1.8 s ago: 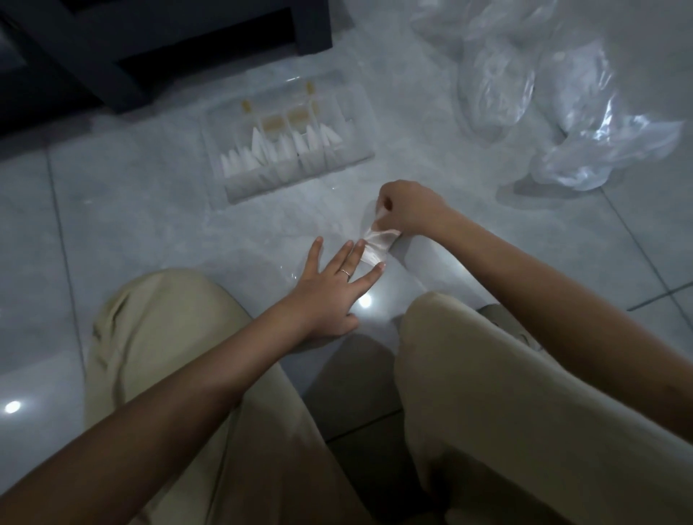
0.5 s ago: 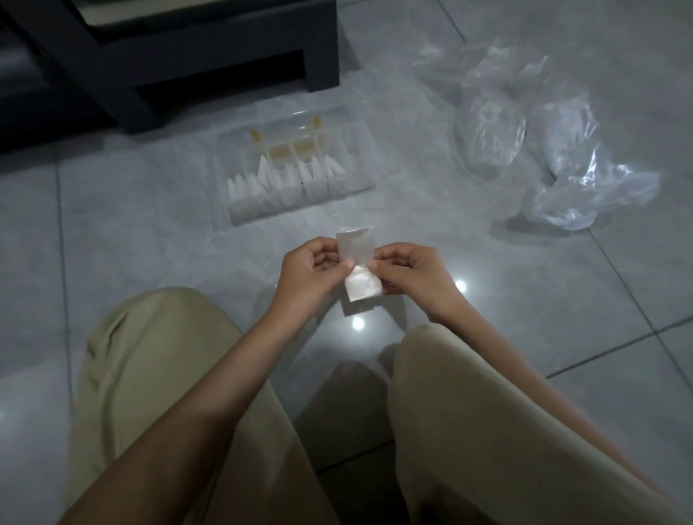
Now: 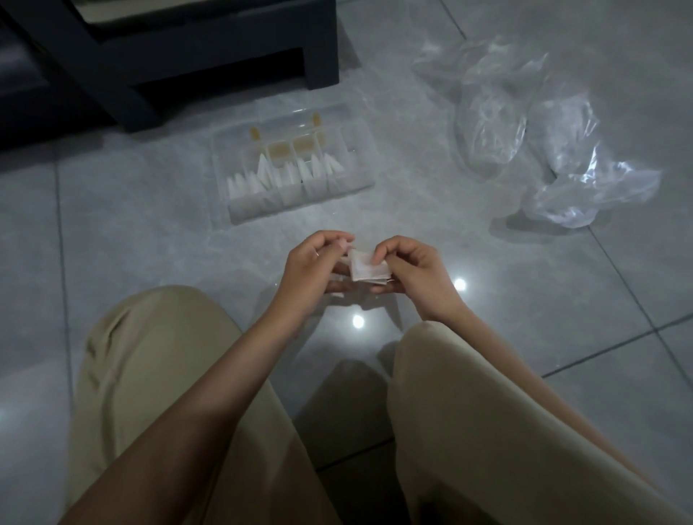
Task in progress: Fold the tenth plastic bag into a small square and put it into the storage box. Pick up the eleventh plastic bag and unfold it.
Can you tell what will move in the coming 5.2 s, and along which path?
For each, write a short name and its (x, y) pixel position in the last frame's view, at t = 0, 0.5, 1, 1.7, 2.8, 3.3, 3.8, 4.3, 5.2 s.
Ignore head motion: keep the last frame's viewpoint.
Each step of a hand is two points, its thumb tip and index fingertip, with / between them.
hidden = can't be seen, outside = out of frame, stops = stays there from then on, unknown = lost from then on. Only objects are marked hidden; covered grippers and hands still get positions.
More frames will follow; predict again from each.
small folded plastic bag: (369, 266) (362, 255) (361, 245) (350, 148) hidden hidden hidden hidden hidden
clear plastic bag with handles: (587, 194) (587, 194) (587, 194) (587, 194) (587, 194) (587, 194) (669, 176) (457, 172) (440, 219)
left hand: (342, 246)/(355, 243) (349, 258)/(353, 253) (350, 231)/(353, 252) (336, 178)/(337, 158) (330, 189)/(329, 167) (333, 187)/(334, 164) (387, 235)/(389, 234) (431, 259)/(388, 175) (398, 215)/(382, 191)
right hand: (384, 261)/(375, 265) (371, 239)/(363, 251) (363, 239)/(364, 267) (356, 126)/(362, 138) (335, 179)/(333, 168) (526, 228)/(529, 205) (592, 231)/(607, 234) (469, 239)/(468, 225) (454, 231)/(438, 222)

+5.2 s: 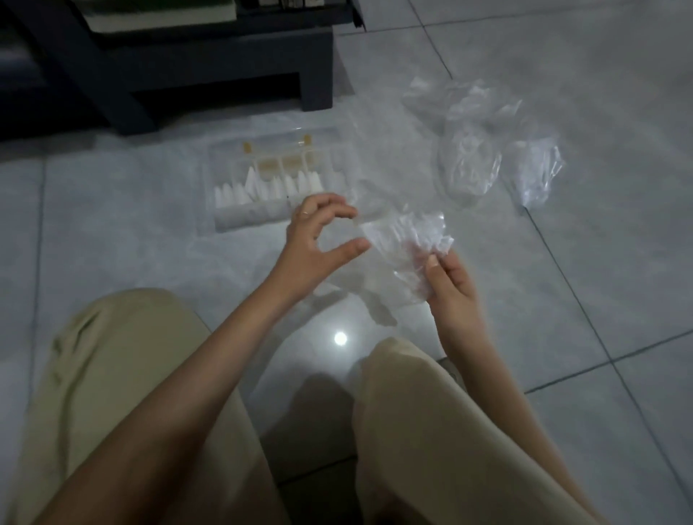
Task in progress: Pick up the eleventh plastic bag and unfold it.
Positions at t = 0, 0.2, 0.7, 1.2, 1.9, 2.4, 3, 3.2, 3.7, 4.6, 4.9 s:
clear plastic bag with handles: (404, 242) (381, 251) (368, 275) (378, 263) (355, 238) (340, 218) (354, 223) (362, 226) (358, 234) (391, 242) (385, 233)
left hand: (372, 236)/(360, 212) (377, 240)/(370, 221) (369, 248)/(361, 202) (339, 215)/(344, 210) (289, 211)/(294, 219) (279, 213)/(285, 215) (279, 214)/(276, 215) (284, 215)/(282, 217) (283, 224)/(282, 224) (296, 210)/(317, 196) (298, 213)/(312, 199)
right hand: (425, 254)/(411, 245) (395, 275)/(393, 262) (408, 264)/(404, 250) (441, 252)/(442, 254) (469, 222)/(460, 224) (360, 270)/(364, 274) (462, 253)/(459, 268) (483, 250)/(475, 274) (444, 281)/(457, 274) (486, 261)/(479, 265) (505, 287)/(482, 268)

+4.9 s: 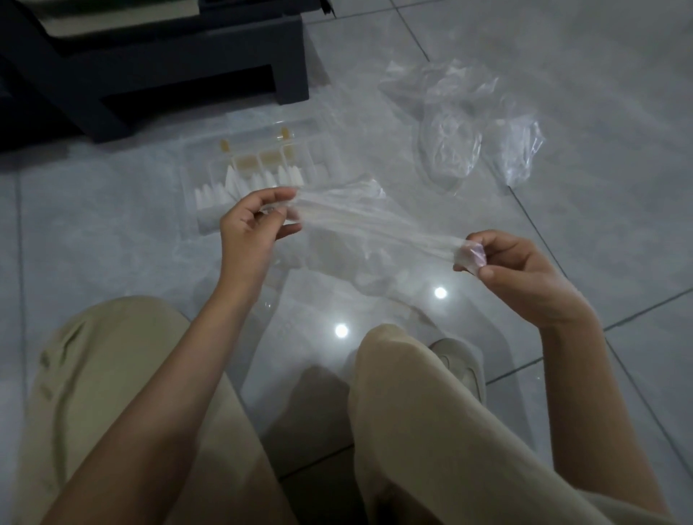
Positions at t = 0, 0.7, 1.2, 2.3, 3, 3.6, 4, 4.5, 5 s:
clear plastic bag with handles: (363, 222) (372, 216) (372, 218) (341, 265) (345, 285) (355, 269) (355, 270) stops
left hand: (278, 208)/(291, 193) (284, 208)/(289, 204) (285, 206)/(286, 199) (279, 284)/(278, 256) (303, 231)/(300, 224) (280, 226)/(282, 231) (279, 228)/(281, 233) stops
right hand: (486, 267)/(464, 250) (494, 213)/(496, 229) (497, 196)/(503, 209) (418, 300)/(410, 264) (396, 252)/(397, 246) (447, 243)/(448, 241) (442, 229)/(432, 223) (435, 232)/(434, 236) (439, 233)/(440, 227)

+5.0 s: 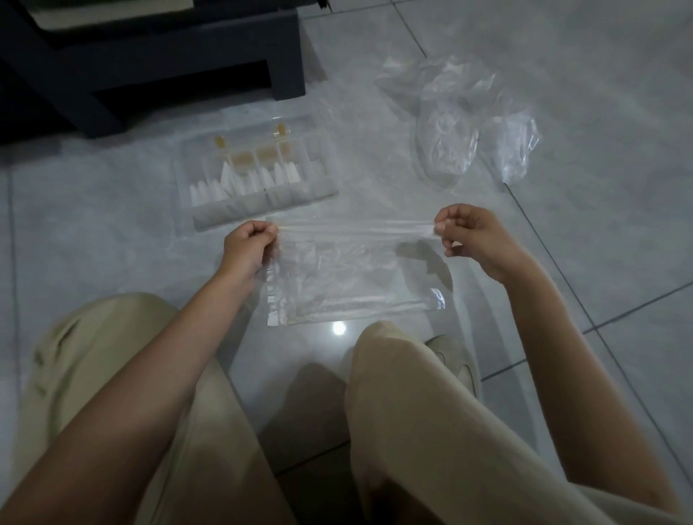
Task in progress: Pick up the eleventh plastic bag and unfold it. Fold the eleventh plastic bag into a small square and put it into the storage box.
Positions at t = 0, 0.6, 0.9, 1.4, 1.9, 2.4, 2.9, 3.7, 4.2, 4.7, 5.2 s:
clear plastic bag with handles: (349, 271) (348, 265) (351, 261) (321, 265) (345, 263) (342, 261) (331, 255) (329, 268) (332, 262) (334, 260) (327, 255)
left hand: (273, 228)/(274, 231) (271, 217)/(280, 216) (275, 215)/(286, 218) (306, 250)/(289, 217) (311, 264)/(283, 224) (326, 320)/(325, 265) (305, 310)/(310, 305) (290, 267)/(278, 258) (282, 250)/(278, 244) (287, 254)/(281, 238) (313, 279)/(309, 244)
right hand: (436, 230)/(436, 224) (430, 208)/(430, 210) (438, 199)/(435, 200) (327, 238)/(327, 205) (392, 236)/(407, 202) (427, 258)/(424, 225) (349, 322)/(349, 274) (366, 264)/(366, 266) (378, 239)/(396, 247) (376, 232)/(396, 244) (328, 238)/(341, 203)

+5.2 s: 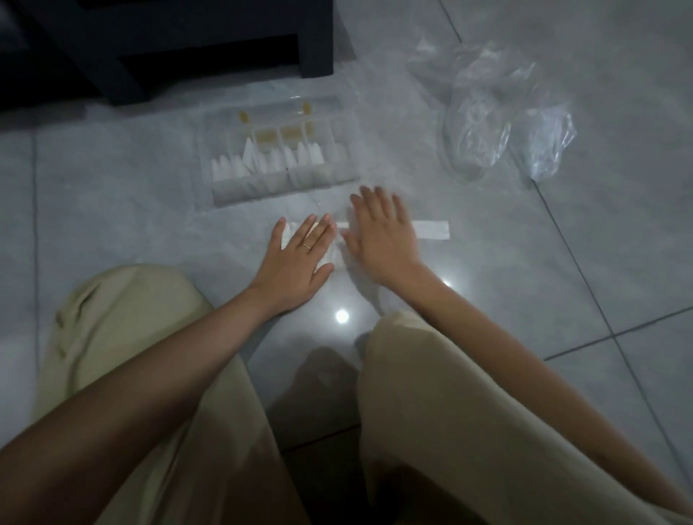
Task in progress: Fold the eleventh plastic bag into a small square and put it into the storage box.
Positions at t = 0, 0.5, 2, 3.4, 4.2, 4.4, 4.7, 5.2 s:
clear plastic bag with handles: (344, 240) (355, 246) (350, 237) (354, 236) (333, 237) (354, 237) (349, 236) (351, 256)
left hand: (329, 263)/(327, 228) (319, 267)/(299, 215) (297, 241)/(305, 236) (335, 261)/(326, 216) (323, 264)/(304, 213) (324, 266)/(304, 214) (322, 263)/(300, 211) (349, 293)/(342, 235)
right hand: (348, 223)/(363, 189) (399, 253)/(419, 215) (374, 246)/(374, 249) (388, 220)/(388, 224) (341, 255)/(345, 217) (395, 244)/(401, 210) (396, 227)/(402, 207) (385, 263)/(387, 245)

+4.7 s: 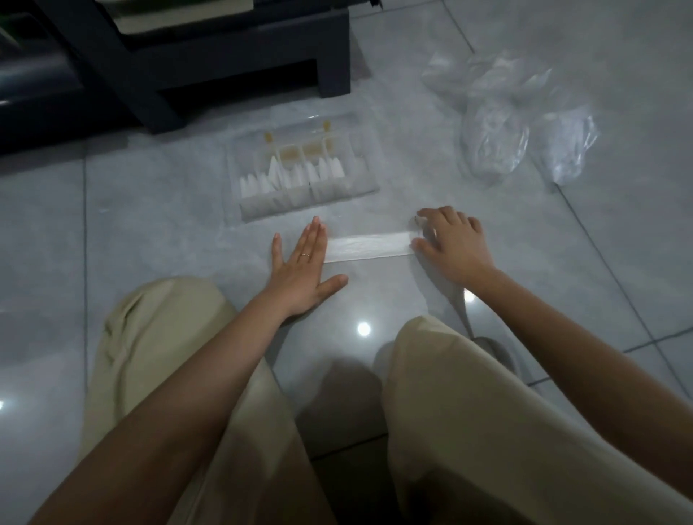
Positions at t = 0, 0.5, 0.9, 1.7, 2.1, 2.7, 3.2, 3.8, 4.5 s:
clear plastic bag with handles: (370, 246) (373, 265) (369, 282) (365, 276) (364, 273) (370, 279) (371, 279) (347, 265) (368, 256)
left hand: (345, 272)/(323, 223) (372, 301)/(363, 245) (373, 318)/(365, 260) (369, 316)/(362, 268) (385, 278)/(365, 274) (366, 271)/(361, 274) (373, 287)/(377, 263) (379, 324)/(376, 268) (383, 326)/(395, 282)
right hand: (416, 235)/(422, 215) (407, 271)/(408, 252) (407, 292)/(380, 270) (400, 289)/(398, 300) (384, 278)/(398, 300) (408, 304)/(392, 289) (408, 334)/(407, 313) (415, 290)/(410, 286) (402, 298)/(399, 299)

